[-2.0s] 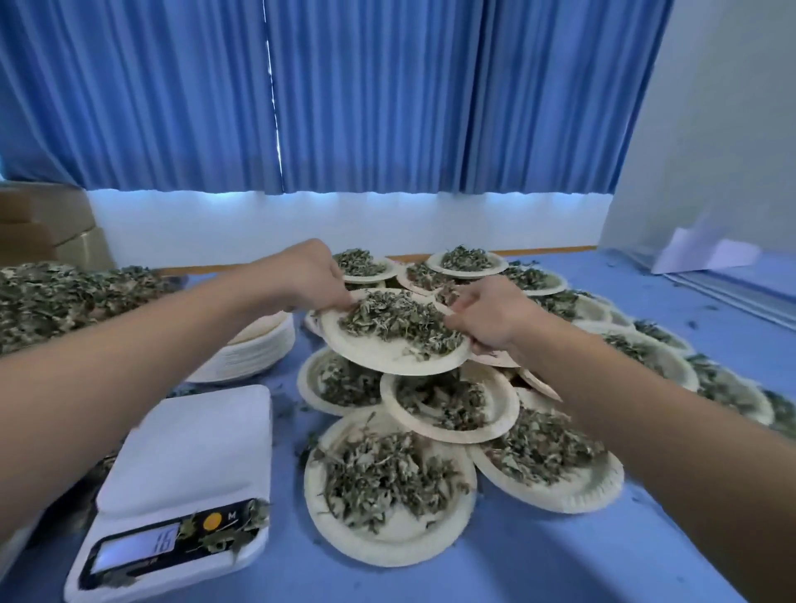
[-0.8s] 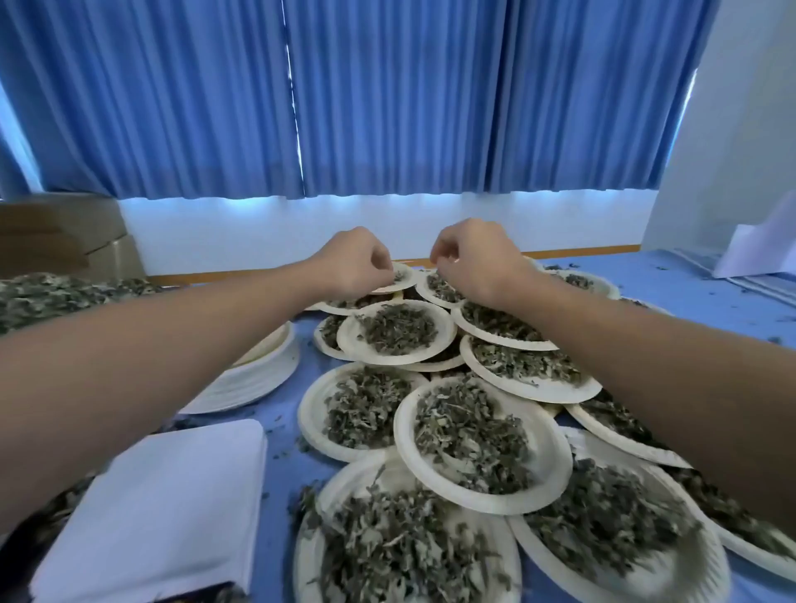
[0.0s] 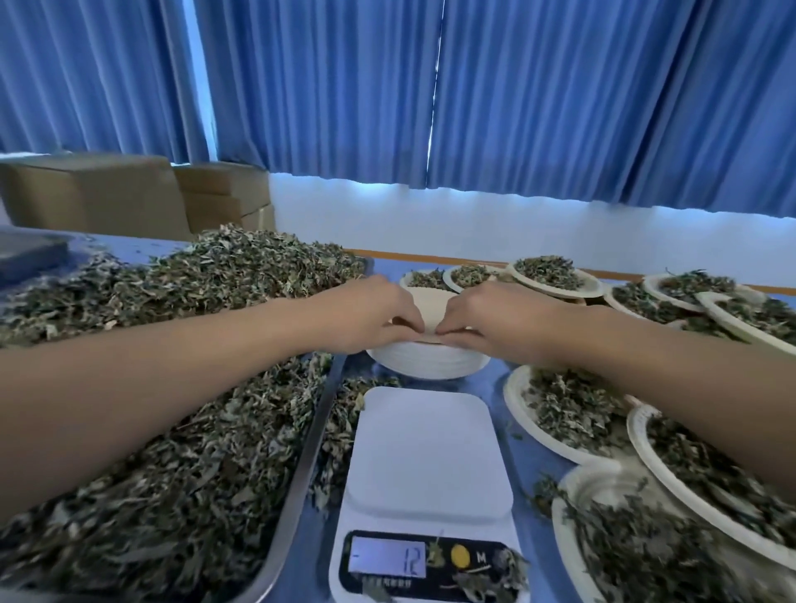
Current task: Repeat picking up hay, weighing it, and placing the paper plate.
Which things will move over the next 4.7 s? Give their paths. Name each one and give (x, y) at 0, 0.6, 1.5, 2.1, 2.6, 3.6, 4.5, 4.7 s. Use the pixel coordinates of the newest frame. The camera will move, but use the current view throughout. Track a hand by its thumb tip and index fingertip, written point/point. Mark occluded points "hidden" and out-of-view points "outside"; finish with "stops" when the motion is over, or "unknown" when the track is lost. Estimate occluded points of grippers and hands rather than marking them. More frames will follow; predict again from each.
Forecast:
beige paper plate: (429, 311) (426, 317) (424, 316) (424, 316) (421, 322) (418, 427) stops
left hand: (418, 334)/(422, 340) (414, 330)/(416, 337) (410, 325)/(418, 331) (408, 325)/(419, 329) (415, 306)/(413, 312) (340, 373)/(333, 373) (273, 447)/(303, 383) (244, 441)/(288, 399)
right hand: (439, 337)/(448, 348) (436, 336)/(449, 348) (431, 332)/(456, 340) (455, 320)/(467, 328) (440, 308)/(447, 308) outside (407, 510)/(442, 562) (511, 415)/(521, 442)

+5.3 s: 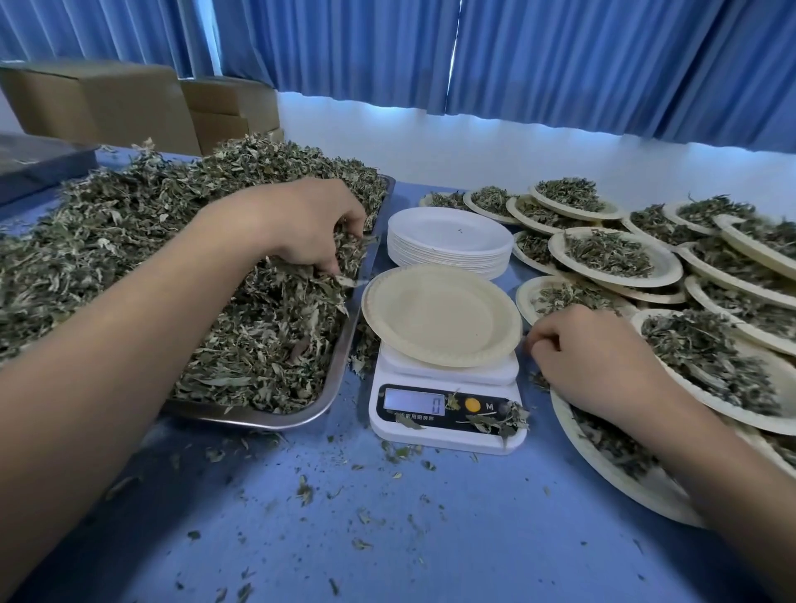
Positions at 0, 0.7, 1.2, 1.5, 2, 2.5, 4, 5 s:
handful of dried hay: (345, 249) (340, 249) (426, 304) (426, 304) (426, 304) (426, 304) hidden hidden
handful of dried hay: hidden hidden hidden hidden (331, 298) (358, 239) (434, 294) hidden
left hand: (337, 274)/(356, 237) (334, 230)/(365, 224) (441, 264)/(444, 254) (329, 289)/(343, 276) (313, 312)/(322, 304) (345, 235)/(366, 226) (463, 254)/(447, 248) (396, 224)/(400, 213)

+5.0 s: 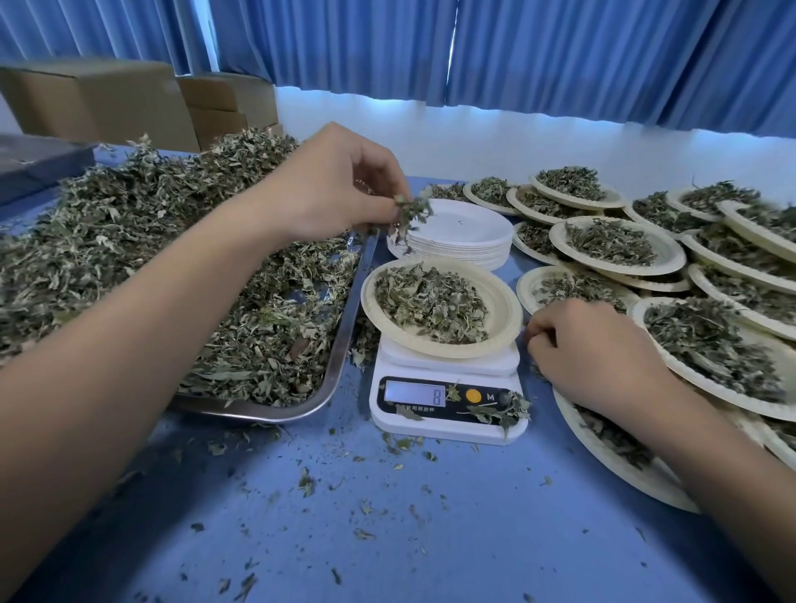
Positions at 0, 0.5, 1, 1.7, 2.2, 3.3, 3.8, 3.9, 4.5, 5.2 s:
beige paper plate: (442, 307) (442, 307) (442, 307) (449, 312) (567, 281) outside outside outside outside hidden
left hand: (394, 217)/(398, 205) (306, 244)/(294, 229) (387, 258)/(380, 254) (403, 277)/(379, 287) (521, 261)/(493, 262) outside outside outside outside outside
right hand: (547, 333)/(527, 348) (546, 335)/(531, 350) (546, 337)/(529, 351) (499, 306)/(507, 301) (628, 286)/(634, 285) outside outside outside outside outside

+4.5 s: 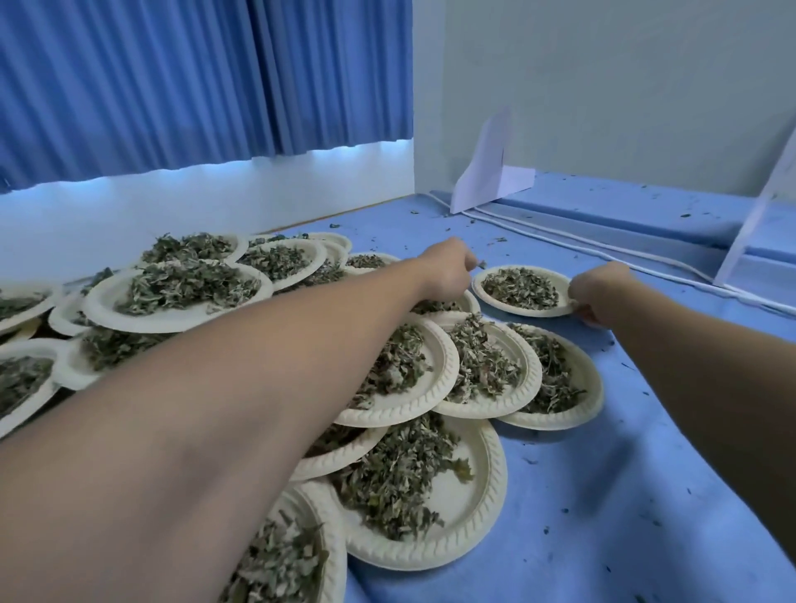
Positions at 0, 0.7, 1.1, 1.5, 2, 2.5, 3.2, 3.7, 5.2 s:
left hand: (446, 274)/(468, 277) (140, 243)/(156, 259) outside outside outside outside outside outside unknown
right hand: (584, 296)/(587, 297) (198, 172)/(193, 191) outside outside outside outside outside outside unknown

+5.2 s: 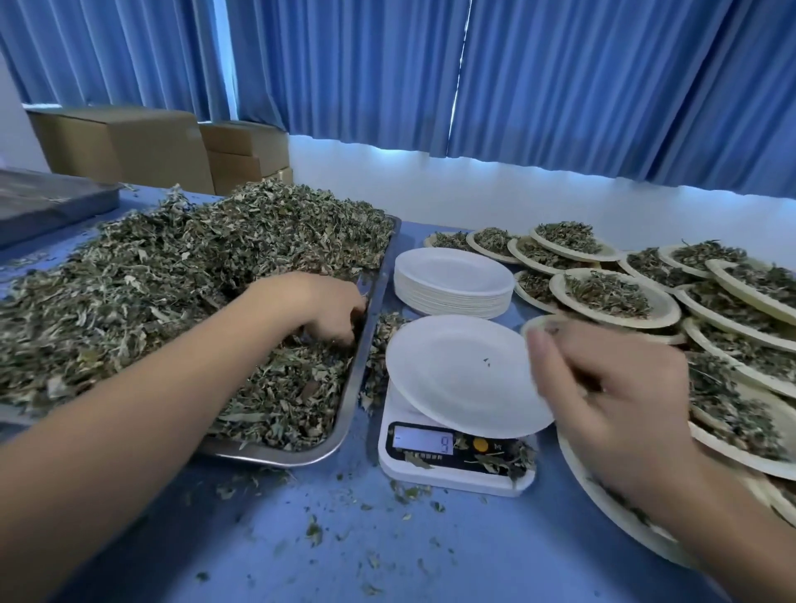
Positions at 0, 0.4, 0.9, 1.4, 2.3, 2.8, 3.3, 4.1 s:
small clump of dried hay: hidden hidden hidden hidden (346, 322) (460, 345) stops
left hand: (348, 335)/(345, 330) (336, 344)/(339, 335) (328, 338)/(338, 336) (330, 342)/(336, 338) (342, 320)/(349, 316) (452, 343)/(472, 322) (345, 350)/(365, 314) (333, 365)/(344, 343)
right hand: (537, 325)/(558, 390) (384, 531)/(447, 556) (403, 530)/(466, 552) (541, 474)/(530, 461) (467, 518)/(463, 510) (419, 503)/(448, 522) (369, 533)/(427, 563) (367, 539)/(428, 566)

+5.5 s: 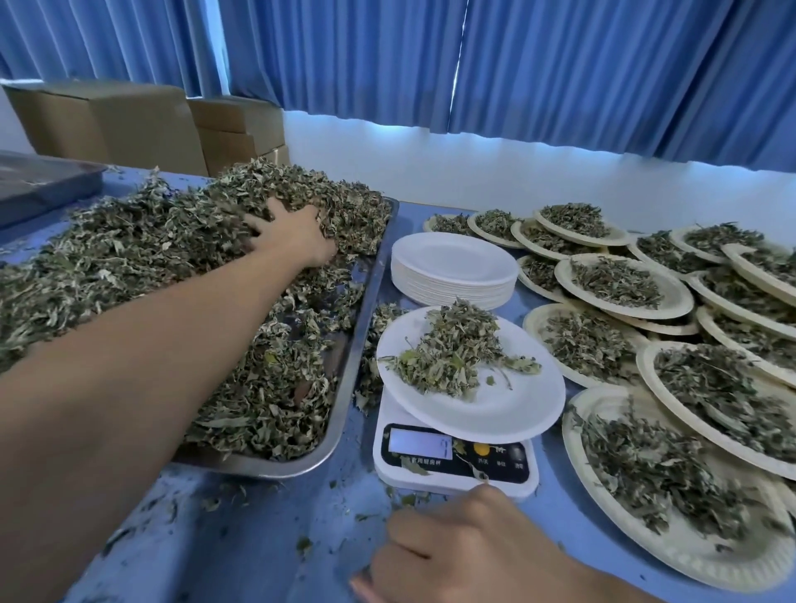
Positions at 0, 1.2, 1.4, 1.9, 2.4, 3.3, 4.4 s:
pinch of dried hay: hidden (323, 294) (307, 277) (340, 255) (455, 242) hidden hidden
left hand: (333, 247)/(313, 221) (351, 303)/(344, 293) (348, 301)/(350, 280) (348, 258)/(352, 254) (480, 281)/(478, 268) (334, 328)/(349, 296) (367, 240)/(382, 241)
right hand: (362, 533)/(428, 572) (553, 273)/(565, 300) (541, 293)/(546, 311) (530, 285)/(539, 306) (527, 282)/(541, 304) (516, 286)/(534, 306) (527, 277)/(539, 299)

